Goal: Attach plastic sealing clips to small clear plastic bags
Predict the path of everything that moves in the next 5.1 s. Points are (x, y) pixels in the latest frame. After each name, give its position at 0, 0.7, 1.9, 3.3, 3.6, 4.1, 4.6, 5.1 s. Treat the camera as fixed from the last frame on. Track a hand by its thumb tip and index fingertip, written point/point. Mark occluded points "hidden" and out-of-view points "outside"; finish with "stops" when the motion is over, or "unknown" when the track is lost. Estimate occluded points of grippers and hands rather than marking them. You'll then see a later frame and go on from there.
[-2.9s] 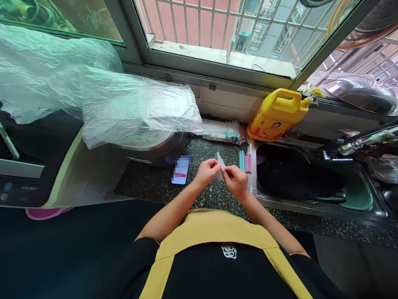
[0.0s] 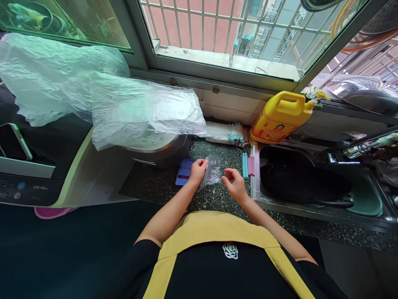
small clear plastic bag: (212, 171) (216, 170) (169, 97) (174, 102) (174, 102) hidden hidden hidden
left hand: (208, 160)/(207, 165) (213, 151)/(209, 160) (132, 83)/(136, 85) (170, 37)/(156, 43) (243, 116)/(242, 119) (242, 131)/(242, 131) stops
right hand: (223, 176)/(225, 171) (223, 180)/(223, 185) (196, 76)/(200, 88) (245, 106)/(244, 109) (255, 130)/(252, 132) (248, 141)/(247, 142) (245, 141)/(244, 142) (250, 138)/(249, 140)

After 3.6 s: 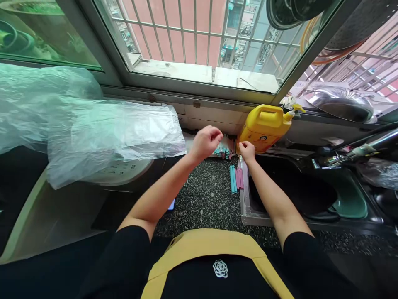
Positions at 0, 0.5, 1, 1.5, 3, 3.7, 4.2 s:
long frosted clear plastic bag: hidden (197, 144) (197, 144) (202, 145) (201, 221) (199, 219) (199, 217)
pink sealing clip: hidden hidden (234, 146) (234, 143) (202, 197) (207, 203) (209, 202)
left hand: (222, 136)/(221, 139) (227, 143)/(228, 143) (230, 139)/(228, 141) (229, 142)/(227, 141) (200, 203)/(202, 198) (190, 190)/(196, 202) (193, 189)/(197, 201)
right hand: (239, 143)/(237, 145) (235, 153)/(234, 153) (232, 152)/(232, 153) (235, 151)/(235, 152) (217, 205)/(217, 201) (221, 209)/(221, 205) (221, 208)/(220, 202)

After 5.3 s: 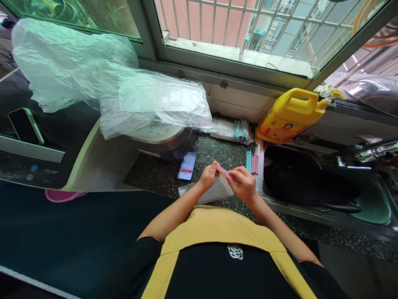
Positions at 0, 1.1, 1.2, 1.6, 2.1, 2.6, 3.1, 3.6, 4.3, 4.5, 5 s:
long frosted clear plastic bag: (216, 189) (217, 189) (217, 189) (217, 189) (216, 189) (216, 189) (214, 185) (212, 186) (164, 202) (168, 199) (200, 194)
pink sealing clip: (224, 171) (223, 171) (223, 170) (222, 169) (222, 168) (225, 167) (236, 170) (238, 174) (241, 174) (244, 175) (247, 175)
left hand: (217, 159)/(219, 173) (217, 158)/(219, 169) (217, 158)/(218, 169) (216, 157)/(218, 169) (212, 157)/(216, 170) (213, 157)/(217, 169) (209, 156)/(218, 166) (208, 155)/(215, 167) (203, 162)/(203, 169) (204, 162)/(204, 169) (218, 175)/(214, 179)
right hand: (228, 175)/(227, 174) (228, 176)/(226, 174) (228, 175)/(226, 174) (228, 175)/(226, 173) (227, 174)/(225, 171) (228, 172)/(227, 170) (240, 172)/(239, 170) (243, 175)/(245, 174) (250, 175)/(250, 175) (252, 176)/(252, 175) (256, 176)/(257, 175)

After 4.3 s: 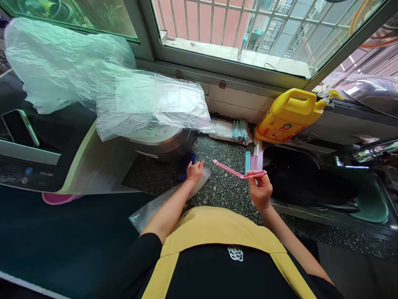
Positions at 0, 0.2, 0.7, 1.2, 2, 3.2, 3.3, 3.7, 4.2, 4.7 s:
long frosted clear plastic bag: (163, 203) (167, 201) (199, 195) (206, 193) stops
pink sealing clip: (241, 175) (243, 176) (246, 176) (244, 176) (230, 171) stops
left hand: (202, 163)/(202, 170) (203, 163)/(203, 170) (218, 176)/(213, 180) (217, 164)/(220, 166) (224, 167)/(222, 173) (226, 169)/(229, 169) (227, 169)/(229, 170) (230, 168)/(225, 171) stops
right hand: (249, 176)/(249, 176) (252, 177)/(252, 176) (255, 177)/(256, 176) (254, 177)/(254, 177) (241, 179)/(238, 173) (234, 176)/(232, 172) stops

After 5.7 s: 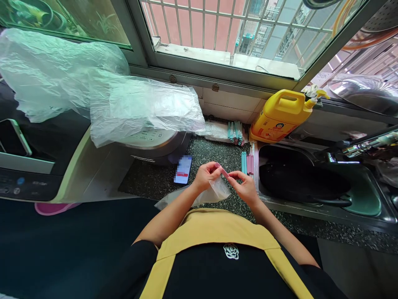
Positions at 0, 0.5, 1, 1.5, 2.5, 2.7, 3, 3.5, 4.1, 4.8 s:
long frosted clear plastic bag: (204, 195) (204, 195) (203, 194) (203, 194) (213, 190) (212, 189) (212, 189) (212, 189) (218, 185) (218, 179)
pink sealing clip: (225, 173) (224, 172) (224, 171) (224, 171) (236, 166) (247, 163) stops
left hand: (225, 168)/(219, 172) (223, 167)/(220, 173) (222, 167)/(222, 173) (222, 166)/(221, 173) (233, 162)/(232, 167) (231, 162)/(231, 167) (229, 162)/(229, 168) (230, 162)/(229, 169) (229, 157)/(229, 164) (227, 156)/(223, 161)
right hand: (227, 177)/(226, 177) (227, 176)/(227, 178) (227, 176)/(227, 178) (226, 175)/(226, 178) (238, 173)/(238, 174) (246, 169)/(246, 170) (252, 167)/(252, 167) (251, 167)/(253, 167) (242, 173)/(239, 172) (242, 165)/(240, 168)

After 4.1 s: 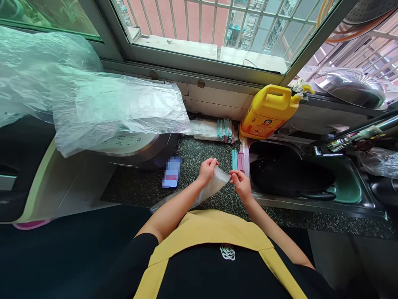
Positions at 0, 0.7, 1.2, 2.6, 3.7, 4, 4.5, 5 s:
long frosted clear plastic bag: (208, 187) (207, 181) (208, 178) (204, 169) (153, 112) (126, 114) (136, 129) (131, 125)
left hand: (218, 158)/(218, 165) (213, 159)/(210, 163) (214, 158)/(210, 163) (204, 151)/(204, 155) (67, 21)/(70, 36) (32, 18)/(35, 23) (90, 51)/(86, 60) (95, 42)/(83, 45)
right hand: (231, 173)/(229, 172) (230, 166)/(229, 169) (229, 162)/(230, 158) (235, 150)/(235, 154) (214, 50)/(216, 59) (179, 55)/(178, 61) (174, 81)/(173, 84) (188, 87)/(188, 89)

